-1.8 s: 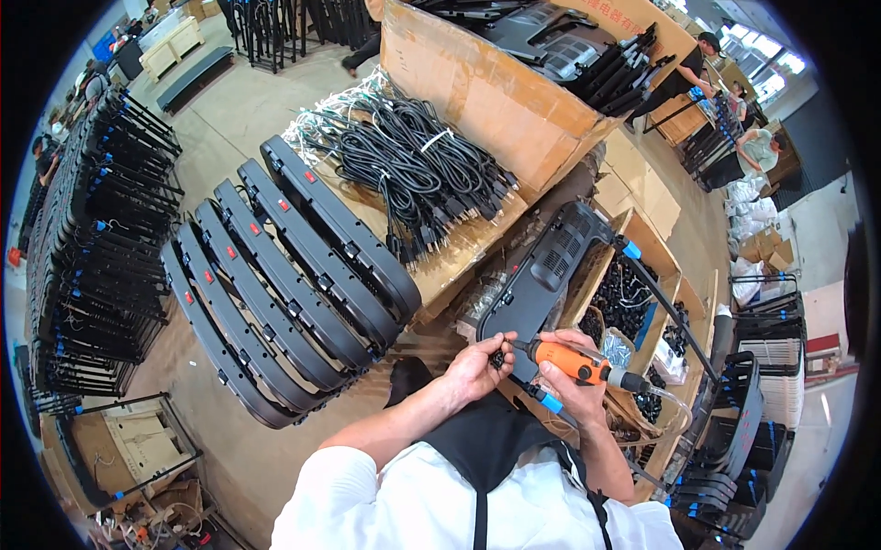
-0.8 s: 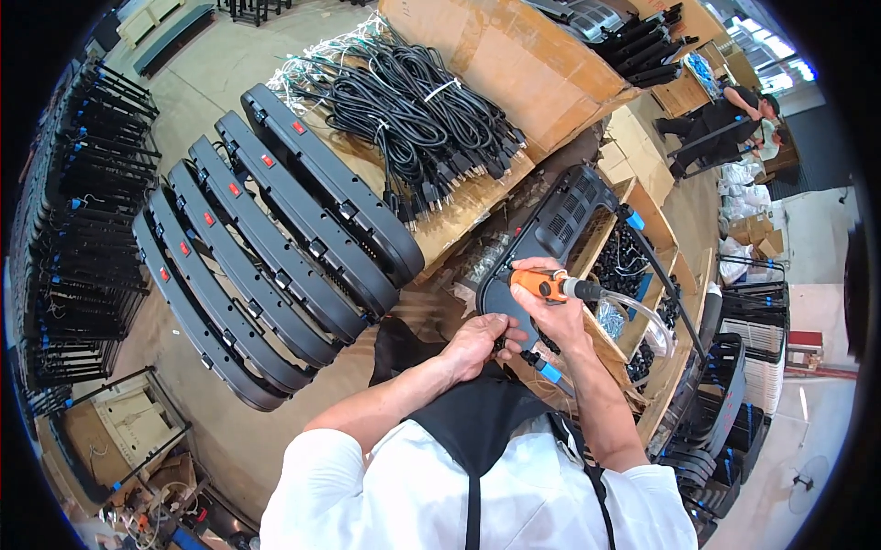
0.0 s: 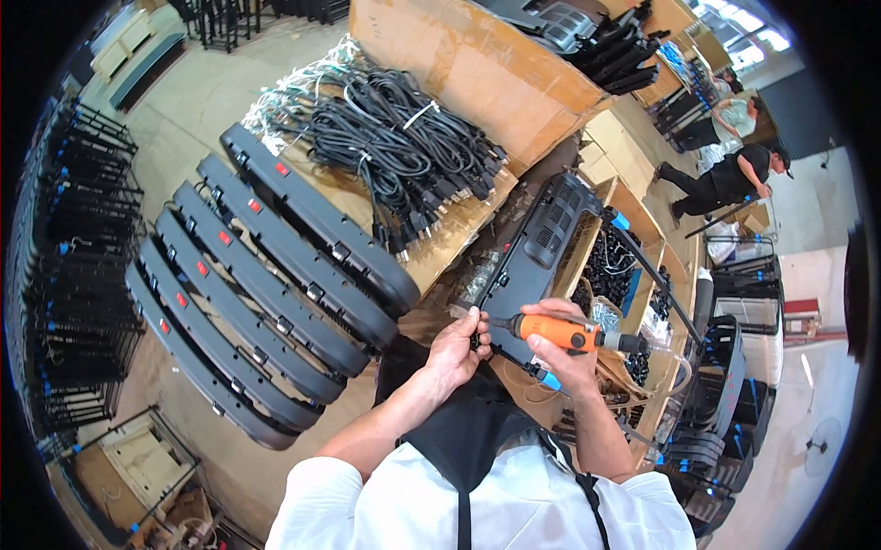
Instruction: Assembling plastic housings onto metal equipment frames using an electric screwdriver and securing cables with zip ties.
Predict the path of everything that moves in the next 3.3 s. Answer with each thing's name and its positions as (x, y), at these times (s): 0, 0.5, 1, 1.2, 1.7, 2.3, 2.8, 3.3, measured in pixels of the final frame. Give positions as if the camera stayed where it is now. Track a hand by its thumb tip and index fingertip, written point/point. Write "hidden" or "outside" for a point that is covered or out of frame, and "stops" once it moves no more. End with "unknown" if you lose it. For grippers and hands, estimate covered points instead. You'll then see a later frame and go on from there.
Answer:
orange power screwdriver: (564, 333) (614, 323) (666, 263) (667, 219) (643, 197) (637, 194) (655, 201) (639, 179)
handful of small black screws: (475, 340) (518, 317) (587, 300) (579, 304) (575, 288) (583, 251) (584, 222) (591, 228)
left hand: (473, 308)/(484, 318) (516, 291)/(526, 295) (590, 275)/(595, 280) (583, 282)/(586, 288) (579, 269)/(582, 271) (582, 227)/(589, 235) (578, 200)/(586, 204) (582, 206)/(594, 212)
right hand: (531, 340)/(544, 304) (586, 325)/(596, 294) (646, 260)/(653, 239) (650, 215)/(657, 199) (625, 199)/(628, 186) (619, 200)/(621, 189) (636, 201)/(639, 183) (619, 180)/(623, 164)

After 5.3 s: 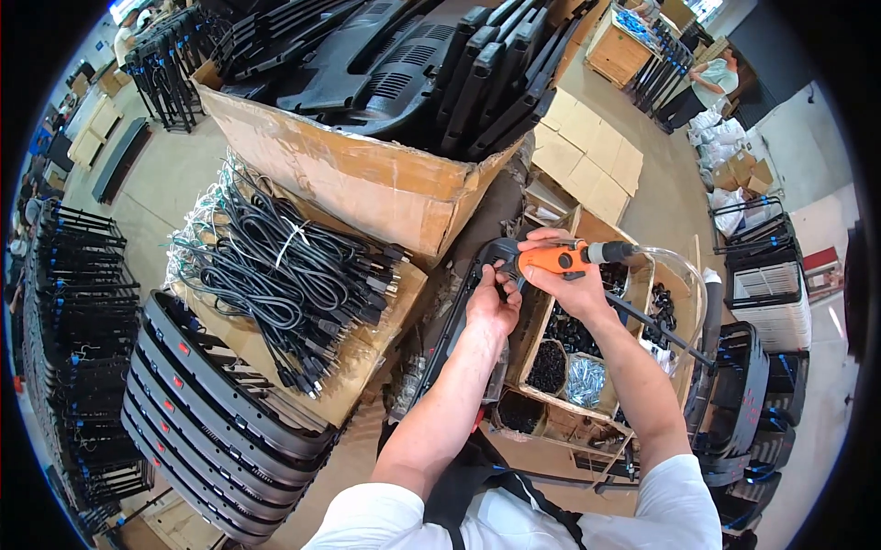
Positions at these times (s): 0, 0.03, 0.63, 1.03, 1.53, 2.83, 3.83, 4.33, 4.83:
orange power screwdriver: (557, 257) (555, 256) (521, 237) (516, 236) (605, 325) (570, 444) (559, 437) stops
handful of small black screws: (501, 290) (501, 289) (520, 338) (516, 366) (498, 381) hidden hidden hidden hidden
metal frame with black vented housing: (458, 323) (458, 323) (458, 323) (458, 323) (458, 323) (466, 331) (458, 324) (456, 331) (422, 344)
left hand: (485, 264)/(500, 265) (484, 263)/(498, 262) (512, 316)/(522, 318) (512, 342)/(521, 346) (494, 358)/(509, 365) (518, 454)/(486, 455) (523, 451)/(502, 450) (509, 450)/(495, 446) (469, 443)/(481, 434)
right hand: (530, 272)/(534, 238) (525, 270)/(531, 236) (495, 256)/(500, 236) (491, 254)/(495, 231) (570, 320)/(586, 286) (571, 438)/(562, 433) (613, 270)/(614, 283) (635, 287)/(646, 281) (626, 315)/(643, 307)

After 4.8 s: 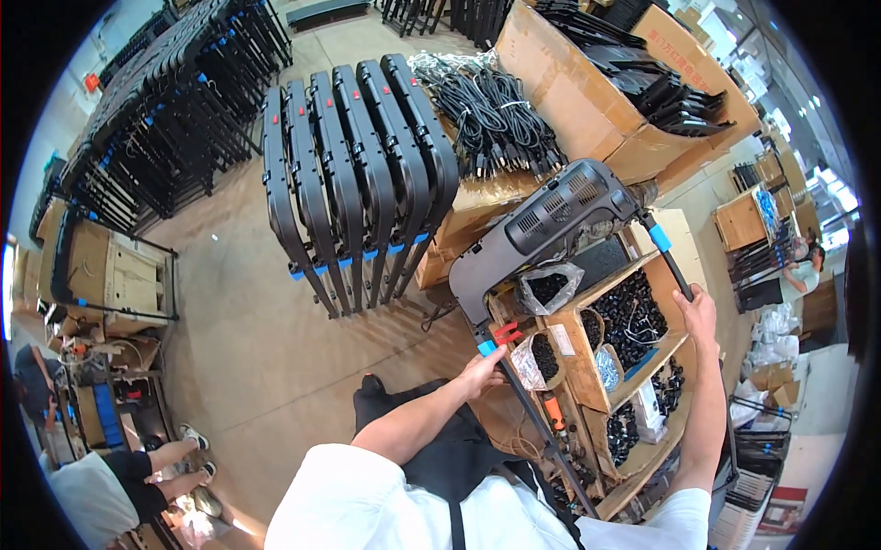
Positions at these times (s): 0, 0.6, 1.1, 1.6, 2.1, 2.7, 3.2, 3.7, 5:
metal frame with black vented housing: (537, 231) (543, 216) (578, 84) (159, 60) (231, 215) (246, 224) (260, 193) (283, 173) (265, 186)
left hand: (501, 344)/(504, 357) (517, 330)/(523, 335) (480, 302)/(500, 301) (195, 201)/(216, 190) (198, 213)/(198, 204) (239, 185)/(240, 154) (271, 160)/(276, 134) (294, 155)/(301, 144) (241, 264)/(243, 266)
right hand: (678, 293)/(688, 302) (703, 324)/(716, 328) unknown

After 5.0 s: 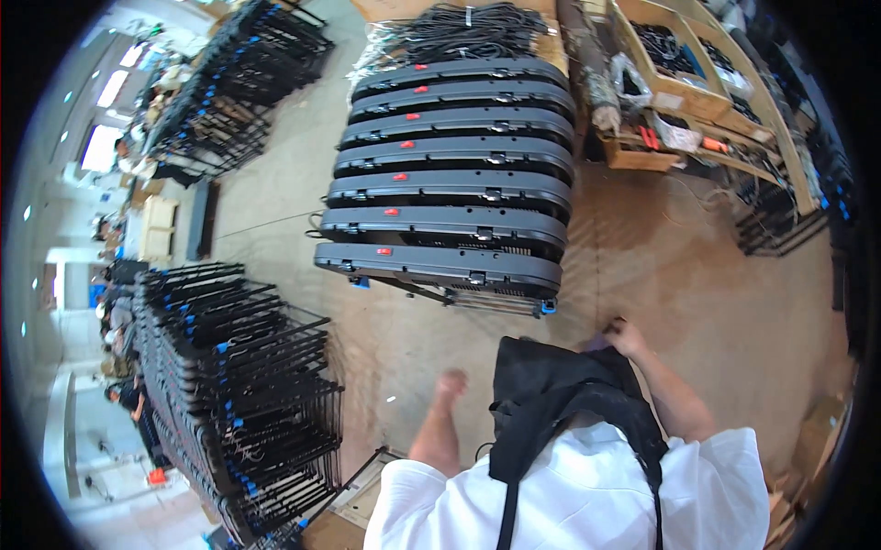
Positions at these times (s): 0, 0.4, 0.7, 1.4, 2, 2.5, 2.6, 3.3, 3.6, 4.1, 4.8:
bare black metal frame with blue clips: hidden hidden hidden (822, 179) (827, 179) (830, 185) (835, 190) (824, 230) (814, 232) (803, 136) (674, 55)
left hand: (446, 381)/(447, 381) (516, 380)/(516, 387) (574, 303)/(569, 302) (611, 217)/(608, 222) (631, 197)/(625, 198) (709, 156)/(701, 157) (738, 150)/(732, 151) (824, 239)/(814, 235) (814, 224)/(805, 221) (769, 120)/(763, 124) (555, 92)/(552, 103)
right hand: (590, 335)/(595, 329) (652, 339)/(652, 335) (677, 314)/(674, 311) (708, 302)/(706, 311) (811, 188)/(809, 194) (820, 181)/(817, 188) (824, 192)/(821, 198) (774, 257)/(766, 249) (766, 243)/(758, 233) (810, 253)/(801, 242) (787, 134)/(787, 135)

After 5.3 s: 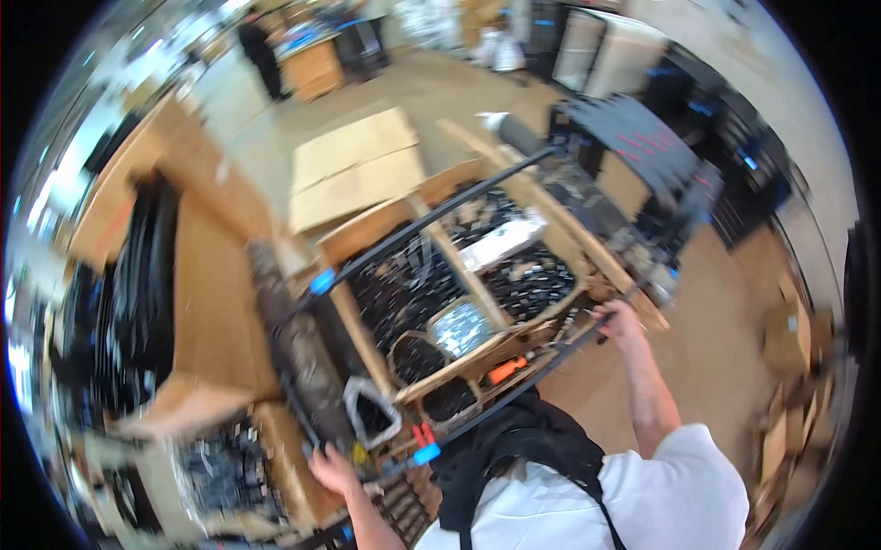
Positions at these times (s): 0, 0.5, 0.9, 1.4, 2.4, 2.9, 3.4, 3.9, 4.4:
black pneumatic drill with hose: (578, 311) (578, 311) (578, 312) (610, 330) (694, 267) (689, 270) (688, 275) (699, 271) (627, 156)
left hand: (327, 447)/(315, 449) (310, 450)/(295, 454) (344, 410)/(339, 403) (505, 322)/(503, 318) (697, 251)/(695, 254) (691, 257)/(690, 259) (689, 257)/(688, 259) (705, 246)/(702, 253) (629, 129)/(627, 135)
right hand: (607, 305)/(604, 306) (602, 335)/(597, 329) (582, 316)/(586, 312) (601, 343)/(604, 350) (685, 280)/(688, 283) (681, 282)/(684, 273) (679, 289)/(680, 296) (686, 284)/(688, 287) (614, 163)/(618, 171)

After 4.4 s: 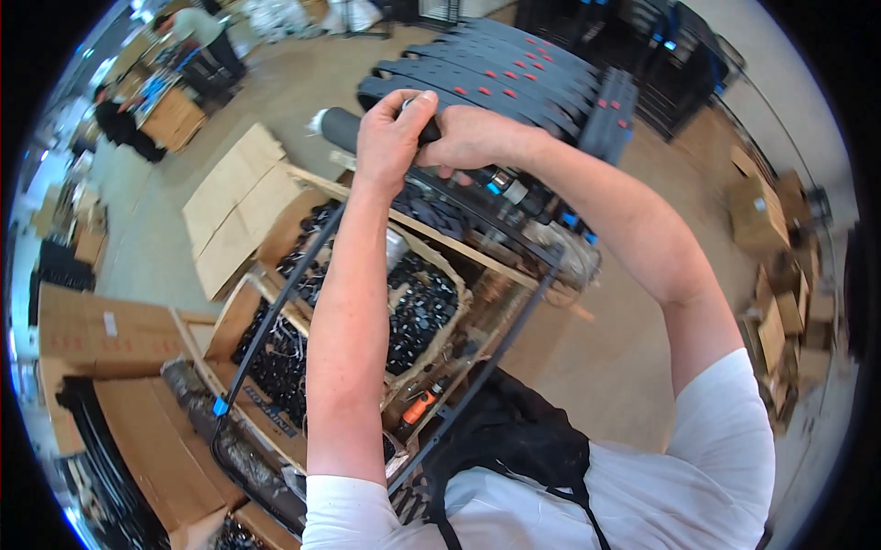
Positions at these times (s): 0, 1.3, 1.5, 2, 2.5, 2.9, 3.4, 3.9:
black pneumatic drill with hose: (440, 140) (380, 131) (378, 133) (374, 124) (264, 264) (259, 277) (265, 281) (270, 283)
left hand: (430, 95)/(435, 101) (357, 105)/(365, 109) (356, 104)/(366, 110) (348, 99)/(359, 106) (225, 251)/(237, 252) (220, 267)/(234, 265) (226, 273)/(239, 269) (228, 274)/(240, 271)
right hand: (423, 162)/(440, 164) (378, 143)/(394, 148) (378, 148)/(386, 149) (373, 143)/(381, 144) (257, 284)/(270, 280) (252, 302)/(267, 296) (259, 305)/(274, 296) (262, 307)/(272, 303)

